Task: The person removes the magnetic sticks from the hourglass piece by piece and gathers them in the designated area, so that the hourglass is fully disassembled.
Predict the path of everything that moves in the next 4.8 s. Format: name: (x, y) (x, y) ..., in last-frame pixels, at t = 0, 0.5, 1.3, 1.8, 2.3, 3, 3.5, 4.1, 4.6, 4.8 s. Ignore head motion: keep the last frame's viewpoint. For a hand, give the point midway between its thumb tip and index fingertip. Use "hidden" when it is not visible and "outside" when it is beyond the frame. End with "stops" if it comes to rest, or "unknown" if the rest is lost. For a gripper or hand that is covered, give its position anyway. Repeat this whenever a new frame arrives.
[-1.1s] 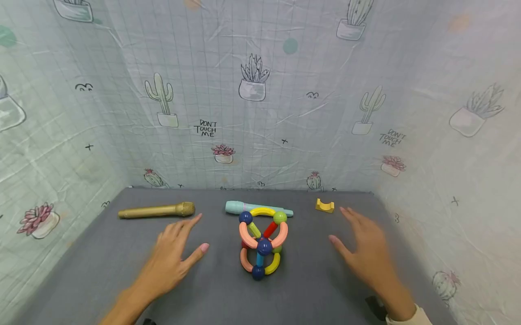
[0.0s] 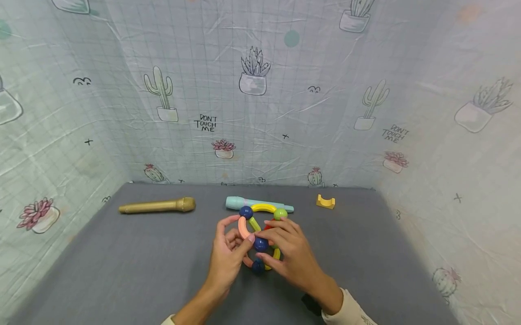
pink curved magnetic stick: (243, 229) (238, 229) (227, 226) (218, 229) (174, 238) (137, 257) (136, 259) stops
left hand: (245, 226) (241, 227) (231, 229) (221, 230) (176, 241) (139, 258) (156, 238) (240, 216) (247, 216) (247, 216)
right hand: (255, 248) (255, 247) (255, 248) (255, 248) (258, 247) (267, 223) (261, 207) (250, 210) stops

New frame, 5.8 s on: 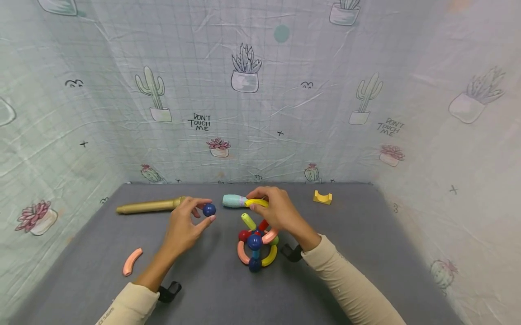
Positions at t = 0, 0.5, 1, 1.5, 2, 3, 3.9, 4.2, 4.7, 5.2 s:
dark blue magnetic ball: (209, 209) (178, 215) stops
yellow curved magnetic stick: (257, 202) (258, 203) (258, 203) (257, 205) (256, 206) (257, 205) (255, 204) (250, 202) (222, 207) (179, 224)
left hand: (211, 210) (179, 215) (176, 218) (180, 213) (221, 209) (252, 207) (257, 207) (252, 203) (221, 207) (178, 225)
right hand: (246, 204) (247, 204) (248, 204) (250, 203) (253, 196) (266, 199) (265, 206) stops

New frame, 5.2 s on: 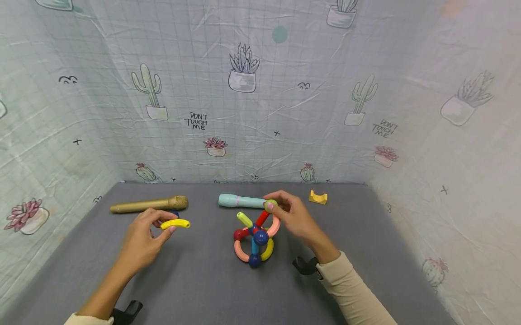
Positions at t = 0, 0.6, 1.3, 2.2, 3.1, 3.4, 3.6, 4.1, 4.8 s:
yellow curved magnetic stick: (176, 223) (110, 249) (107, 268) stops
lime green short magnetic stick: (244, 219) (244, 219) (244, 219) (244, 219) (242, 220) (239, 216) (237, 204) (282, 186) (325, 218)
lime green magnetic ball: (271, 205) (271, 205) (271, 205) hidden hidden hidden hidden (279, 229) (279, 229)
left hand: (174, 225) (107, 254) (110, 257) (236, 228) (251, 228) stops
right hand: (263, 203) (265, 202) (265, 203) (246, 208) (236, 220) (236, 212) (236, 204) (285, 190) (328, 222)

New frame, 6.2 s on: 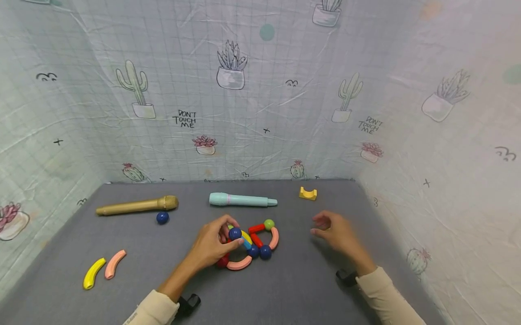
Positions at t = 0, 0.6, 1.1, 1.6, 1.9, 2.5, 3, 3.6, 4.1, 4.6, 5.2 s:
lime green magnetic ball: (269, 225) (269, 224) (256, 218) (243, 214) (242, 215) (239, 215) (234, 213) (231, 210) (232, 215) (196, 213) (145, 222)
red short magnetic stick: (256, 227) (257, 228) (251, 225) (244, 223) (244, 224) (243, 224) (241, 222) (240, 212) (244, 216) (275, 211) (314, 216)
pink curved magnetic stick: (275, 238) (276, 238) (269, 224) (256, 212) (255, 211) (253, 210) (250, 214) hidden hidden (254, 213) (254, 213)
dark blue magnetic ball: (265, 252) (269, 252) (274, 240) hidden hidden hidden hidden hidden hidden (267, 219) (267, 219)
red short magnetic stick: (256, 240) (259, 241) (260, 238) (256, 231) stops
multicolored magnetic hourglass base: (238, 248) (241, 254) (243, 258) stops
left hand: (239, 235) (242, 240) (243, 229) (239, 213) (241, 215) (239, 216) (235, 215) (231, 211) (231, 216) (195, 215) (144, 224)
right hand: (311, 227) (273, 231) (261, 221) (248, 212) (246, 211) (244, 210) (245, 212) (238, 217) (242, 220) (270, 216) (312, 220)

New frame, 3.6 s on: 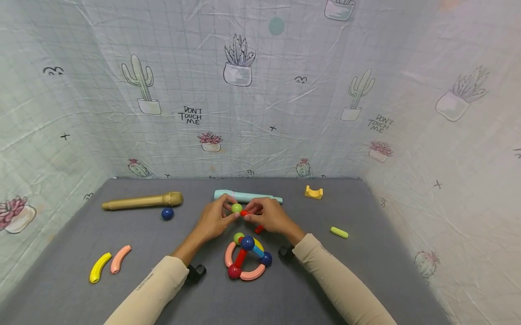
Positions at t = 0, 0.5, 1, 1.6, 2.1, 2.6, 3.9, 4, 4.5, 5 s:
lime green magnetic ball: (236, 209) (237, 214) (201, 212) (150, 220) (120, 228) (108, 235) (113, 238) stops
red short magnetic stick: (246, 213) (250, 216) (280, 212) (320, 217) (347, 222) (357, 230) stops
left hand: (236, 209) (236, 215) (200, 213) (149, 221) (119, 229) (106, 235) (191, 205) (199, 205) (226, 207) (238, 211)
right hand: (243, 216) (247, 219) (276, 215) (317, 220) (346, 225) (355, 232) (295, 210) (289, 211) (273, 213) (264, 216)

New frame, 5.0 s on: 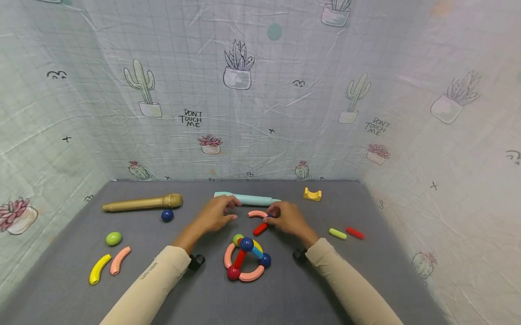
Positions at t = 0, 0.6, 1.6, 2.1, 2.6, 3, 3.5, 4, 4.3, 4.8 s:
pink curved magnetic stick: (258, 213) (247, 215) (220, 217) (171, 230) (119, 267) (99, 294) (101, 295) (98, 297) stops
dark blue magnetic ball: (267, 218) (261, 215) (265, 216) (268, 219) (268, 219) (269, 218) (268, 219) (263, 217) (258, 217) (251, 222)
left hand: (237, 212) (244, 217) (221, 218) (172, 232) (120, 268) (100, 297) (110, 290) (164, 248) (198, 232) (227, 224)
right hand: (263, 217) (253, 217) (260, 218) (264, 221) (265, 222) (265, 222) (265, 221) (260, 216) (255, 220) (256, 226)

